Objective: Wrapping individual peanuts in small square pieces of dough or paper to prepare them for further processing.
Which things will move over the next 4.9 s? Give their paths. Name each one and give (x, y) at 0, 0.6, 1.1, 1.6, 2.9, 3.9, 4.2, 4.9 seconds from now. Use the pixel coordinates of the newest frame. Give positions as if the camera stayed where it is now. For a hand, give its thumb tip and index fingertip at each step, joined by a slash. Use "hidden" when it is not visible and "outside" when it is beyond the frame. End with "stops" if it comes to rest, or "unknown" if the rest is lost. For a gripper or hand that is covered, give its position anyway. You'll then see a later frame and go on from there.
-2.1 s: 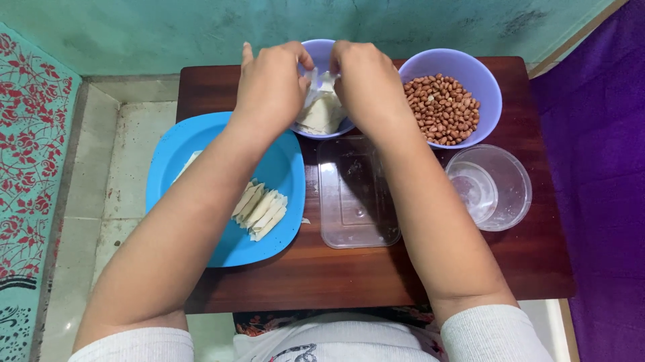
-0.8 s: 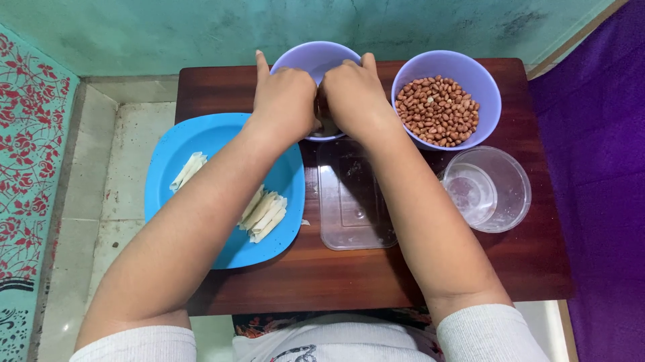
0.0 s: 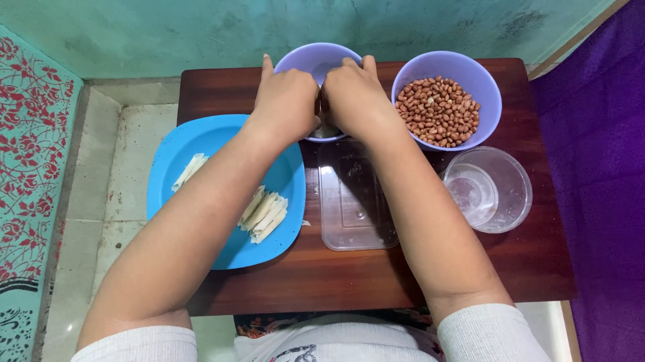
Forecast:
small square dough wrapper: (315, 89) (310, 78) (321, 90) (364, 184) (360, 207) (367, 196) (367, 199) (369, 207)
left hand: (306, 116)/(304, 112) (307, 92)/(301, 92) (314, 111)/(319, 88) (348, 191)/(356, 180) (366, 227)/(349, 205) (364, 213)/(361, 203) (394, 183)/(387, 180) (415, 97)/(409, 100)
right hand: (332, 110)/(332, 111) (329, 85)/(327, 77) (346, 95)/(345, 89) (384, 174)/(381, 161) (376, 212)/(374, 206) (370, 215)/(369, 207) (436, 202)/(432, 177) (428, 120)/(433, 114)

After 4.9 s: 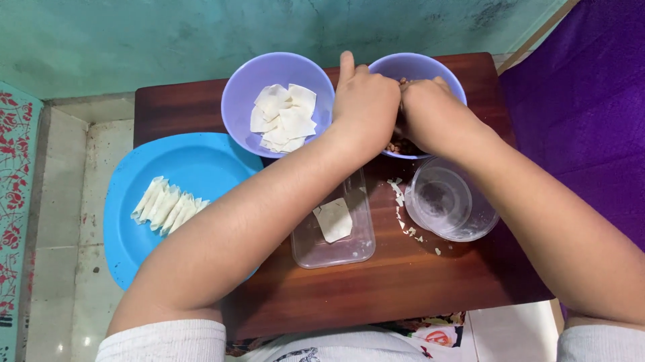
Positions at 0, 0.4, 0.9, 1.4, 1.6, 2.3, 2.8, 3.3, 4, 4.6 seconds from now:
small square dough wrapper: (334, 219) (334, 219) (331, 212) (329, 208) stops
left hand: (382, 99)/(376, 102) (385, 126)/(382, 126) (322, 231)/(321, 217) (318, 235)/(324, 218) (319, 235)/(324, 221) (325, 231)/(323, 223) stops
right hand: (396, 123)/(401, 115) (400, 132)/(402, 114) (337, 229)/(342, 223) (342, 231)/(332, 214) (344, 230)/(339, 219) (339, 229)/(334, 217) (340, 232)/(332, 219) (340, 229)/(336, 222) (338, 225)/(336, 221) (338, 235)/(333, 220)

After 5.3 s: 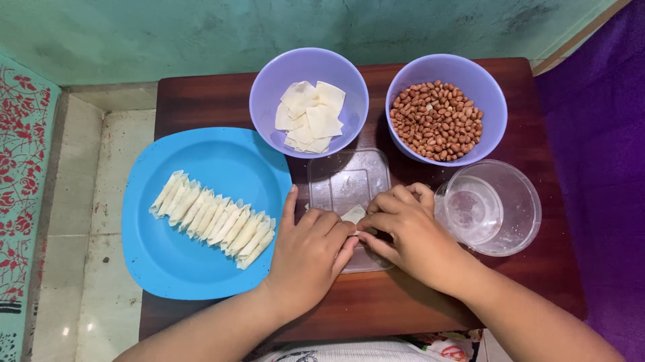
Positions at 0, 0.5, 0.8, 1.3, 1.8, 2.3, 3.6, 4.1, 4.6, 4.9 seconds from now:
right hand: (361, 240)/(363, 232) (364, 242)/(364, 233) (366, 241)/(365, 233) (365, 240)/(365, 228) (365, 238)/(366, 229) (482, 219)/(449, 191) (387, 243)/(364, 219) (382, 242)/(358, 219) (383, 238)/(361, 211) (384, 236)/(363, 208)

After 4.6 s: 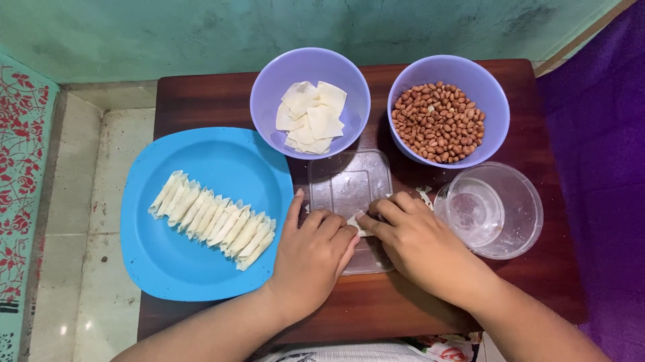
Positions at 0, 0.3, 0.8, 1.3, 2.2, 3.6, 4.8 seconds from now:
left hand: (353, 237)/(350, 228) (353, 238)/(352, 229) (354, 236)/(352, 226) (354, 234)/(351, 225) (354, 233)/(354, 221) (351, 229)/(354, 203) (351, 235)/(347, 183)
right hand: (383, 241)/(362, 213) (385, 239)/(363, 211) (368, 243)/(367, 231) (368, 243)/(362, 227) (368, 239)/(366, 228) stops

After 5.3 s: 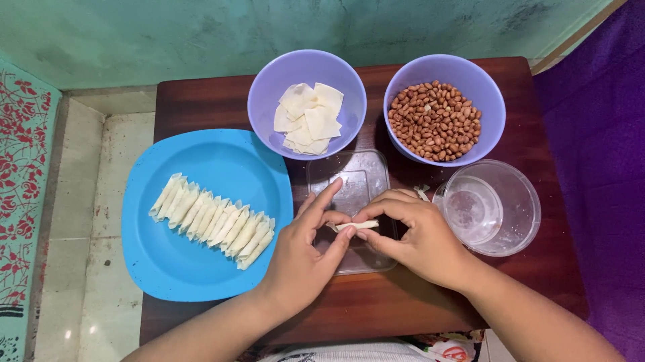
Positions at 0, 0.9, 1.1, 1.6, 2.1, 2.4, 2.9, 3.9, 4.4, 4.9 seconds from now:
small square dough wrapper: (356, 225) (355, 226) (356, 225) (356, 232) (318, 225) (187, 204) (171, 200) (165, 196) stops
left hand: (349, 236)/(342, 183) (350, 237)/(342, 182) (351, 239)/(345, 184) (351, 251)/(346, 200) (305, 252)/(306, 191) (132, 228)/(119, 198) (159, 222)/(151, 199) (166, 214)/(165, 213) (236, 170)/(232, 159) (301, 116)/(294, 121)
right hand: (363, 239)/(359, 224) (366, 240)/(356, 222) (367, 238)/(358, 222) (366, 246)/(358, 231) (327, 246)/(317, 228) (185, 224)/(174, 216) (173, 212)/(169, 207) (174, 201)/(174, 202) (309, 92)/(304, 80) (326, 108)/(332, 113)

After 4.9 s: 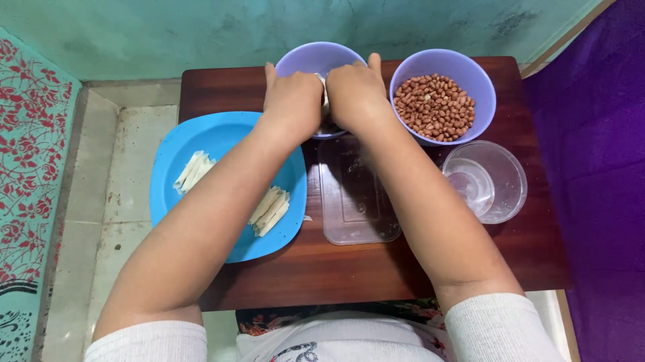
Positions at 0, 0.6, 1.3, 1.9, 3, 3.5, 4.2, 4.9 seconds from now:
small square dough wrapper: (324, 93) (336, 95) (366, 169) (366, 186) (358, 204) (361, 200) (370, 194) (361, 205)
left hand: (316, 100)/(310, 105) (325, 107)/(328, 101) (351, 178)/(359, 156) (364, 216)/(364, 192) (344, 238)/(351, 177) (355, 239)/(352, 188) (382, 216)/(381, 203) (426, 115)/(413, 113)
right hand: (339, 94)/(344, 99) (350, 106)/(343, 97) (391, 177)/(382, 167) (392, 191)/(385, 187) (371, 211)/(377, 200) (371, 211)/(378, 196) (401, 207)/(401, 197) (446, 138)/(437, 124)

